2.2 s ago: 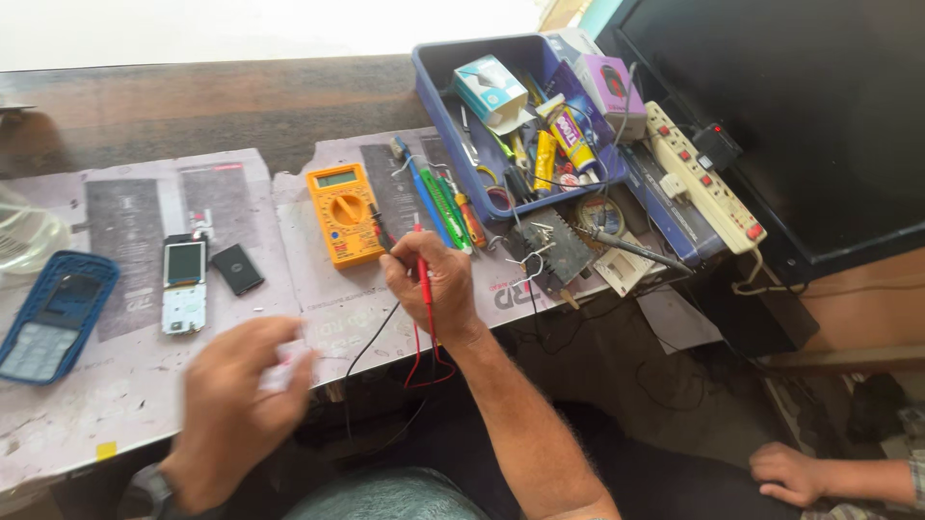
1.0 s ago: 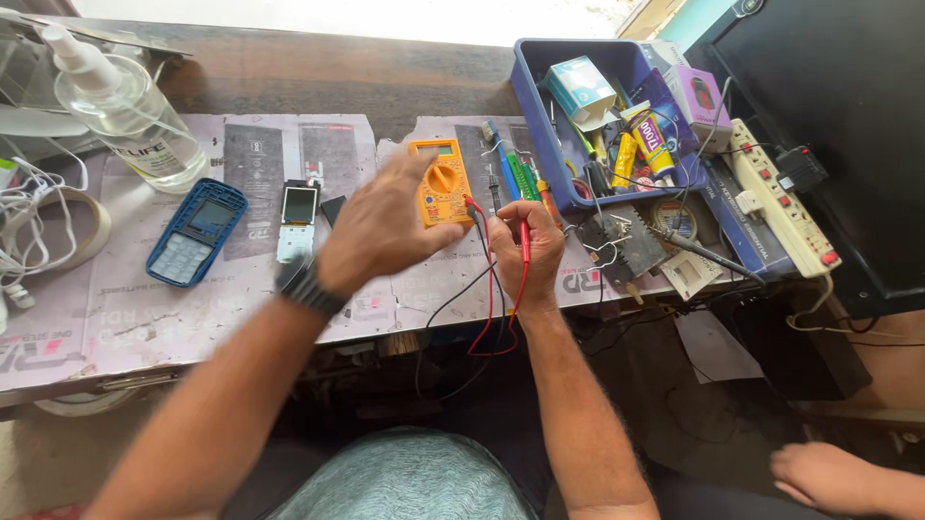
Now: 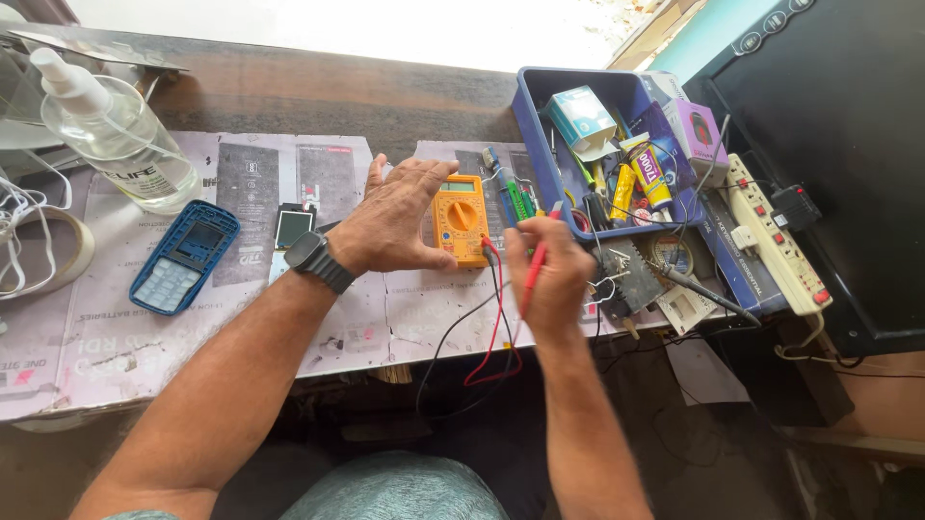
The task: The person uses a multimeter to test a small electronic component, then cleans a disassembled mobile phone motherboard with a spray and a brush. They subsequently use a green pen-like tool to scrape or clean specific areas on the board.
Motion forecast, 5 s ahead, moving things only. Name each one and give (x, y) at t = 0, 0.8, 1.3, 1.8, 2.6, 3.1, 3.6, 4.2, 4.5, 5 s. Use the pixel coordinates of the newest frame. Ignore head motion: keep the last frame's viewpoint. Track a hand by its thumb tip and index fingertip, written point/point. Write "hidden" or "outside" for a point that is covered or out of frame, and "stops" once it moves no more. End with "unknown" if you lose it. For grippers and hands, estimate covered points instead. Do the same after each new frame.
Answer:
red and black multimeter probes: (538, 257) (547, 141) (504, 165) stops
left hand: (450, 268)/(452, 163) (429, 182)/(424, 159) (462, 272)/(457, 176) (472, 281)/(454, 176) (470, 275)/(453, 166) (465, 275)/(446, 153) stops
right hand: (509, 230)/(524, 225) (546, 122)/(539, 121) (494, 242)/(507, 216) (454, 294)/(479, 260) (512, 250)/(505, 233) (477, 218)/(483, 209) (469, 227)/(475, 218) (484, 224)/(468, 225) (476, 220)/(476, 211) (459, 220)/(480, 232)

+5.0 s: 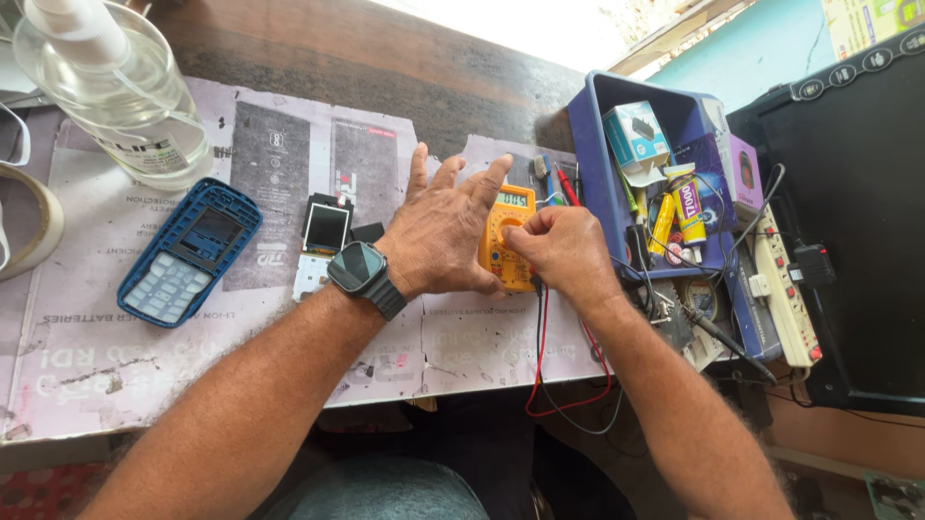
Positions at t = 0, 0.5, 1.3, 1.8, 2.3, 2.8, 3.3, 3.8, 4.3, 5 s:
orange digital multimeter: (509, 238) (504, 237) (511, 237) (515, 233) (581, 179) (647, 180) (693, 181) (679, 204) stops
small black phone battery: (367, 233) (367, 233) (367, 233) (367, 233) (367, 233) (367, 233) (367, 233) (367, 233) (367, 233) (400, 292)
left hand: (500, 301)/(505, 155) (496, 299)/(503, 154) (497, 299)/(506, 160) (490, 288)/(519, 161) (488, 316)/(495, 268) (334, 385)/(312, 353) (357, 374)/(335, 338) (336, 404)/(320, 422) (202, 398)/(165, 434) (209, 385)/(171, 427)
right hand: (503, 230)/(520, 245) (503, 236)/(518, 241) (513, 240)/(525, 238) (513, 260)/(554, 235) (578, 206)/(581, 187) (702, 206)/(749, 191) (672, 205)/(722, 194) (534, 305)/(540, 279) (366, 281)/(368, 244) (394, 282)/(398, 264)

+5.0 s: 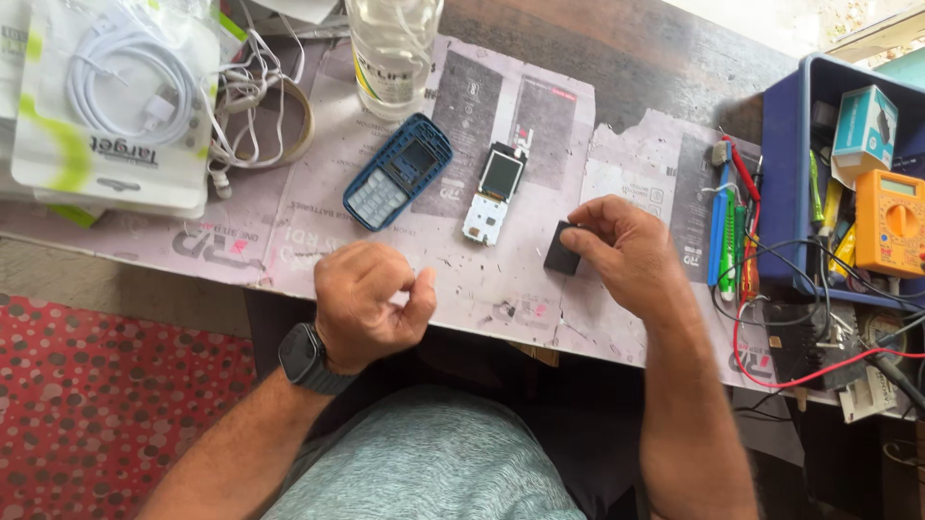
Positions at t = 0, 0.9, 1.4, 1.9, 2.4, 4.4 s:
small black phone battery: (564, 248) (595, 260) (624, 264) (698, 286) stops
phone motherboard with screen: (494, 194) (494, 194) (512, 183) (559, 220) (558, 248) (552, 253)
clear spray bottle: (393, 51) (393, 51) (393, 51) (393, 51) (393, 51) (491, 36)
left hand: (427, 268)/(400, 289) (465, 241)/(462, 224) (515, 204)/(493, 170) (543, 193)/(559, 205) (524, 226)/(553, 244) (525, 76)/(511, 31)
right hand: (564, 236)/(569, 222) (593, 229)/(601, 215) (588, 242)/(595, 227) (566, 291)/(612, 257) (569, 274)/(601, 254) (624, 314)/(638, 297)

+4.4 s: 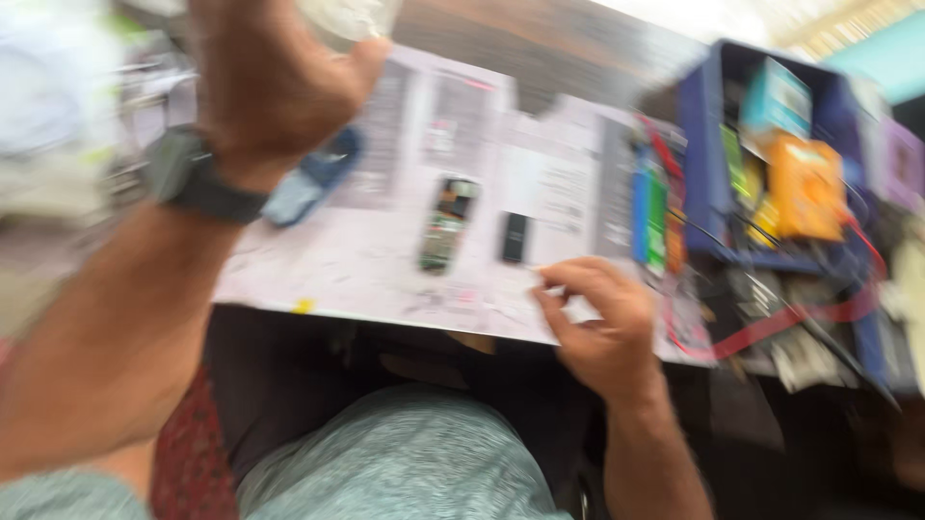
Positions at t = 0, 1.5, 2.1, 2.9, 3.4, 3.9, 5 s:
phone motherboard with screen: (448, 225) (448, 225) (448, 225) (448, 225) (441, 185) (456, 190) (408, 182)
clear spray bottle: (351, 17) (496, 58) (473, 81) (471, 94) (469, 44) stops
blue toothbrush: (640, 202) (663, 221) (523, 140) (504, 133) (579, 211) (563, 228) (474, 267)
left hand: (385, 53)/(351, 4) (503, 13)/outside outside outside (452, 174)/(411, 138) (457, 175)/(443, 149) (411, 130)/(435, 138)
right hand: (530, 289)/(538, 270) (674, 225)/(652, 200) (512, 158)/(525, 105) (499, 144)/(508, 94) (573, 241)/(577, 198) (555, 259)/(559, 219) (488, 309)/(484, 269)

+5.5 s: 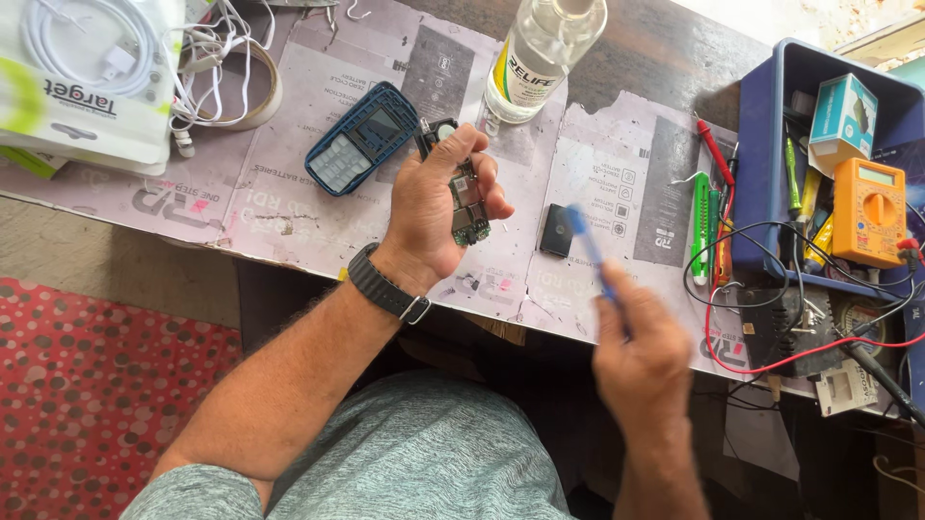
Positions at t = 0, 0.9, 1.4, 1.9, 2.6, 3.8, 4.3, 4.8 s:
phone motherboard with screen: (461, 188) (430, 211) (457, 242) (442, 177) (468, 184) (441, 186) (430, 175) (471, 184)
clear spray bottle: (541, 58) (649, 207) (582, 208) (616, 375) (539, 312) (699, 177) (616, 47) (616, 47)
blue toothbrush: (598, 267) hidden hidden (685, 270) (685, 270) (685, 270) (685, 270) (551, 278)
left hand: (466, 129)/(480, 142) (449, 171)/(470, 192) (501, 239)/(488, 200) (406, 93)/(462, 109) (420, 108)/(504, 112) (404, 111)/(466, 111) (391, 101)/(447, 113) (450, 113)/(501, 119)
right hand: (596, 295)/(603, 260) (621, 254)/(694, 134) (581, 226)/(702, 103) (689, 352)/(639, 207) (498, 311)/(543, 223) (636, 153)/(831, 83) (644, 156)/(682, 141) (581, 283)/(585, 261)

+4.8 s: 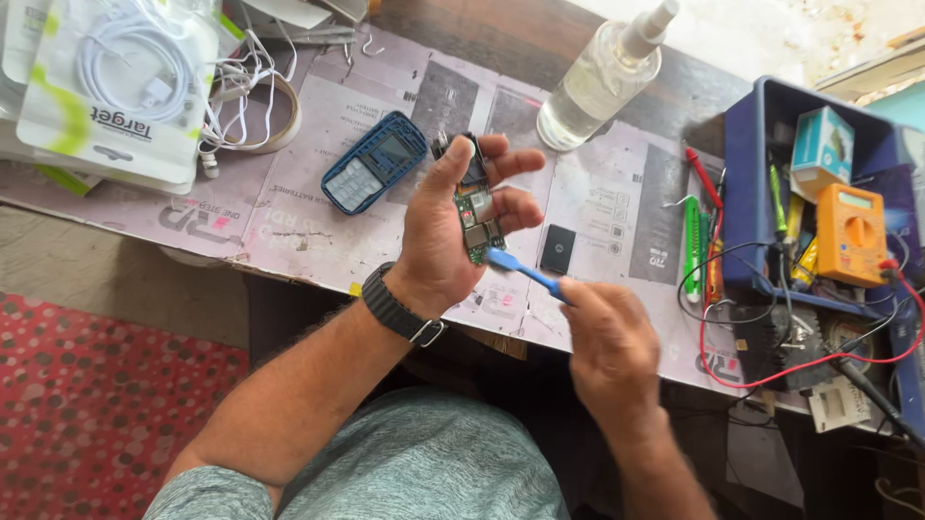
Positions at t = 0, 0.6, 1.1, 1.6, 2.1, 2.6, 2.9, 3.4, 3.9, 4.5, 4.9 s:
phone motherboard with screen: (473, 205) (469, 197) (473, 206) (475, 203) (479, 205) (481, 203) (482, 206) (484, 205) (486, 209) (515, 307) (477, 298)
blue toothbrush: (546, 282) (531, 289) (569, 275) (575, 278) (576, 289) (589, 285) (607, 282) (594, 296) (615, 279) (666, 251) (563, 227)
left hand: (453, 142)/(498, 148) (459, 157)/(491, 147) (477, 169)/(506, 156) (469, 157)/(501, 153) (466, 151)/(500, 151) (467, 146)/(502, 152) (468, 145)/(506, 153) (466, 142)/(504, 154) (463, 151)/(504, 154) (392, 223)/(532, 240) (505, 274)/(535, 258)
right hand: (574, 299)/(577, 278) (546, 310)/(544, 287) (563, 303)/(563, 278) (562, 308)/(565, 288) (563, 313)/(568, 293) (564, 313)/(572, 291) (568, 312)/(576, 293) (566, 315)/(573, 296) (553, 292)/(550, 273) (563, 285)/(558, 267) (537, 257)/(536, 232)

